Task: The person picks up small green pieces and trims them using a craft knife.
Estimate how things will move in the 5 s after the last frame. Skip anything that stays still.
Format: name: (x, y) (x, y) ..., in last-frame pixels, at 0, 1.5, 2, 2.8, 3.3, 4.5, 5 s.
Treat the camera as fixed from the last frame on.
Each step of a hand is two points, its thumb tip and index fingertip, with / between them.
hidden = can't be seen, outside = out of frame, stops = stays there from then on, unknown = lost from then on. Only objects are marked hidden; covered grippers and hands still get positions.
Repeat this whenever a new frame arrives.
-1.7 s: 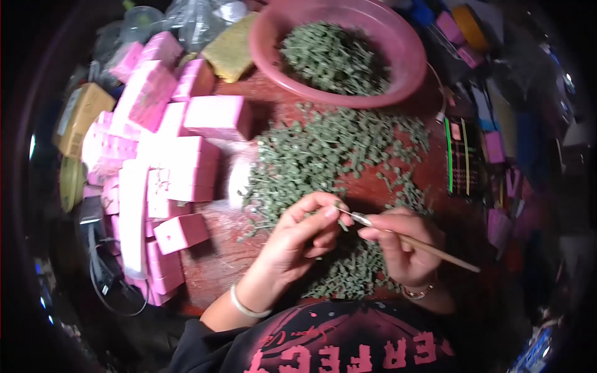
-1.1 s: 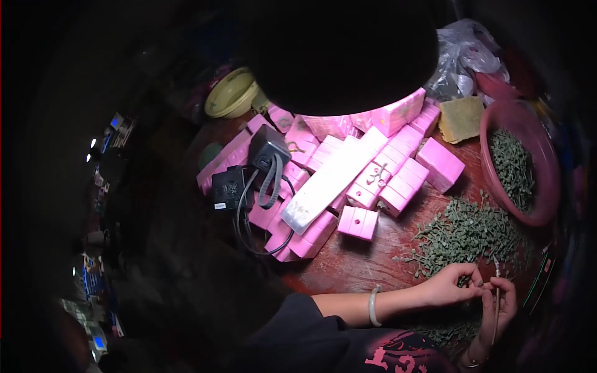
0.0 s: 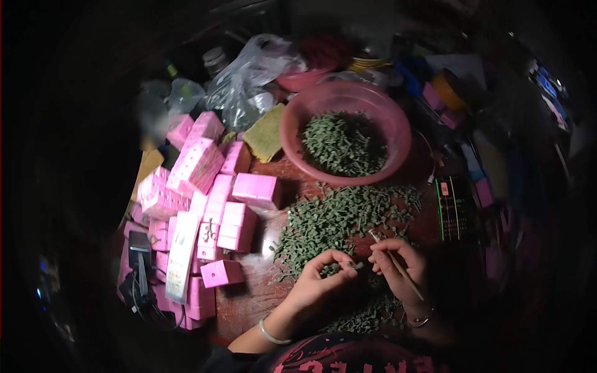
craft knife with wooden handle: (396, 265) (392, 266) (389, 266) (391, 265) (392, 265) (378, 262) (384, 260)
black power adapter with cable: (140, 248) (140, 248) (121, 251) (135, 242) (144, 233) stops
left hand: (352, 273)/(349, 265) (153, 256)/(125, 250) (117, 251)/(114, 254) (131, 245)/(123, 249) (121, 250)/(110, 251) (333, 246)/(326, 258) (348, 253)/(339, 249)

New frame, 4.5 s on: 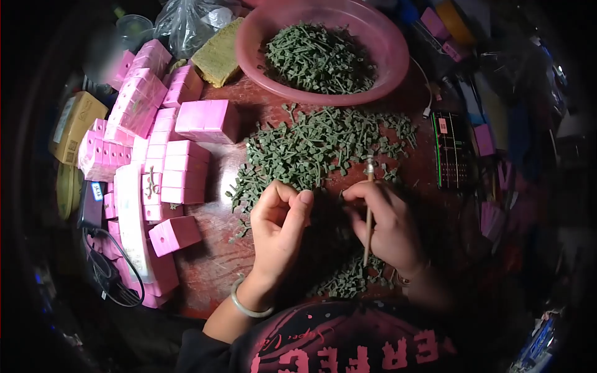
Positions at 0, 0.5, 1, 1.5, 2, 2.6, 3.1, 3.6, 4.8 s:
craft knife with wooden handle: (368, 213) (377, 211) (401, 203) (416, 200) (398, 229) (402, 232) (409, 224) stops
small green piece: hidden (346, 201) (331, 208) (334, 210) (329, 209) (326, 212) (333, 223) stops
left hand: (307, 192)/(298, 209) (328, 201)/(315, 195) (331, 217)/(330, 204) (327, 216)/(332, 194) (317, 204)/(330, 196) (315, 203)/(328, 195) (324, 212)/(338, 208) stops
right hand: (357, 209)/(357, 197) (360, 214)/(363, 202) (416, 202)/(377, 204) (387, 198)/(383, 185) (360, 219)/(357, 206) (361, 221)/(361, 209) (364, 228)/(369, 213) (365, 228)/(370, 213) (368, 230)/(372, 218)

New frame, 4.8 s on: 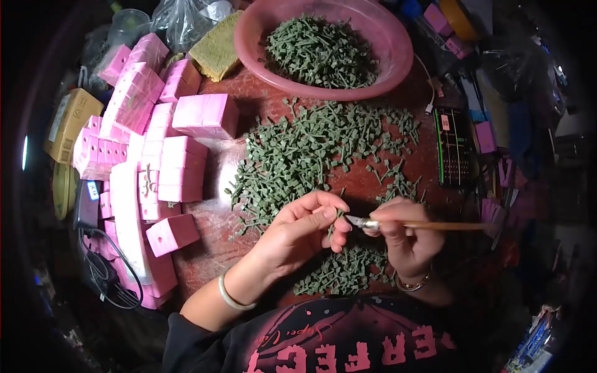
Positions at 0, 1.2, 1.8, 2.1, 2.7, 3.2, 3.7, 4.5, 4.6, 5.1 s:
craft knife with wooden handle: (416, 225) (420, 201) (372, 210) (354, 212) (374, 220) (401, 216) (428, 209) (397, 247) (396, 247) (395, 254)
small green piece: (336, 219) (347, 208) (316, 203) (304, 199) hidden hidden hidden hidden hidden hidden
small green piece: hidden hidden hidden hidden (339, 205) (329, 202) (340, 213) (335, 215) stops
left hand: (328, 211)/(342, 207) (341, 221)/(347, 197) (320, 209)/(318, 185) (310, 208)/(311, 188) (337, 213)/(334, 202) (323, 207)/(333, 183) (336, 213)/(347, 202) (325, 205)/(343, 201) (324, 204)/(343, 200) (326, 204)/(343, 206)
right hand: (374, 228)/(378, 217) (395, 202)/(383, 201) (365, 190)/(363, 181) (362, 215)/(354, 199) (351, 219)/(361, 206) (373, 203)/(368, 187) (390, 204)/(384, 198) (360, 223)/(357, 210) (358, 224)/(356, 212) (356, 226)/(351, 216)

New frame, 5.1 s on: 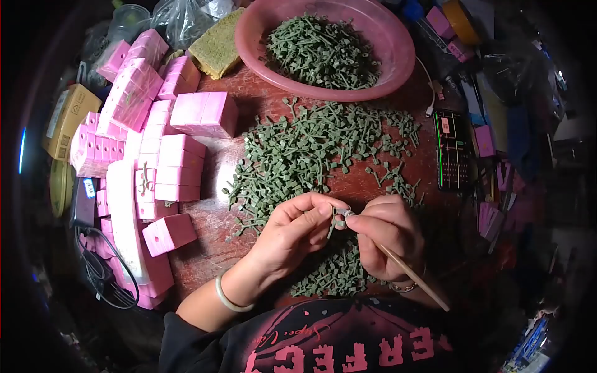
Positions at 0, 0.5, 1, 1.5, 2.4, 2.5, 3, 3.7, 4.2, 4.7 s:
craft knife with wooden handle: (395, 257) (398, 264) (401, 256) (411, 249) (407, 254) (407, 252) (406, 254) (407, 200) (363, 213) (383, 212)
small green piece: (335, 221) (336, 228) (336, 229) (337, 230) (337, 231) (337, 231) (337, 231) (338, 205) (343, 209) (328, 205)
right hand: (356, 229)/(352, 219) (354, 233)/(352, 231) (362, 231)/(356, 226) (373, 238)/(364, 228) (370, 240)/(361, 229) (369, 237)/(361, 226) (368, 240)/(356, 231) (396, 172)/(396, 161) (356, 207)/(352, 191) (358, 207)/(363, 187)

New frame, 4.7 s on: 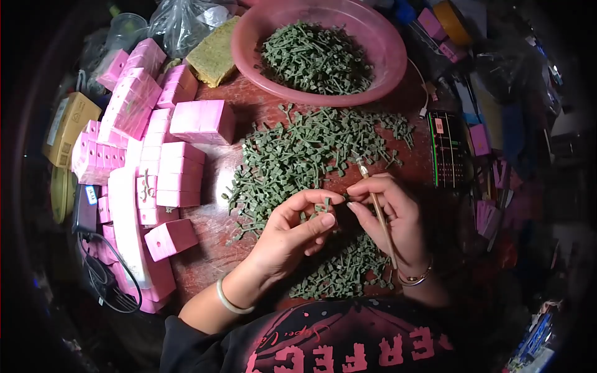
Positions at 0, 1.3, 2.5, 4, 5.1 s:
craft knife with wooden handle: (378, 213) (406, 239) (390, 258) (414, 215) (406, 206)
small green piece: (324, 207) (331, 223) (327, 230) (335, 217) (327, 211)
left hand: (332, 217)/(336, 198) (324, 214)/(336, 207) (321, 217)/(334, 215) (332, 217)/(345, 206) (317, 208)/(331, 203)
right hand: (353, 209)/(357, 189) (378, 229)/(371, 218) (358, 239)/(352, 240) (388, 207)/(378, 202) (378, 204)/(373, 194)

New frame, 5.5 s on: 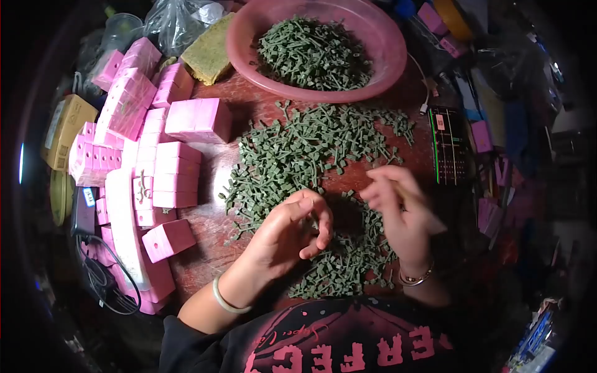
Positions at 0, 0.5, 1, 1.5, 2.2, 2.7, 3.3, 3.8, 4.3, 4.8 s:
craft knife with wooden handle: (406, 200) (363, 209) (382, 211) (396, 210) (408, 216) (409, 213) (395, 243) (366, 222) (389, 206) (402, 206)
small green piece: hidden hidden (351, 209) (337, 221) (325, 215) (325, 214) (326, 214) (331, 217) (332, 213) (323, 209)
left hand: (307, 202)/(323, 209) (317, 205)/(320, 213) (324, 211)/(323, 210) (337, 231)/(332, 214) (318, 213)/(332, 200) (318, 213)/(332, 201) (319, 211)/(329, 197) (332, 221)/(329, 201) (328, 221)/(331, 200) (317, 213)/(328, 197)
right hand: (374, 185)/(374, 175) (358, 205)/(358, 194) (353, 208)/(363, 193) (380, 195)/(364, 195) (377, 211)/(370, 203) (373, 208)/(372, 196) (362, 223)/(360, 212) (346, 212)/(347, 200) (391, 204)/(360, 190) (370, 207)/(367, 196)

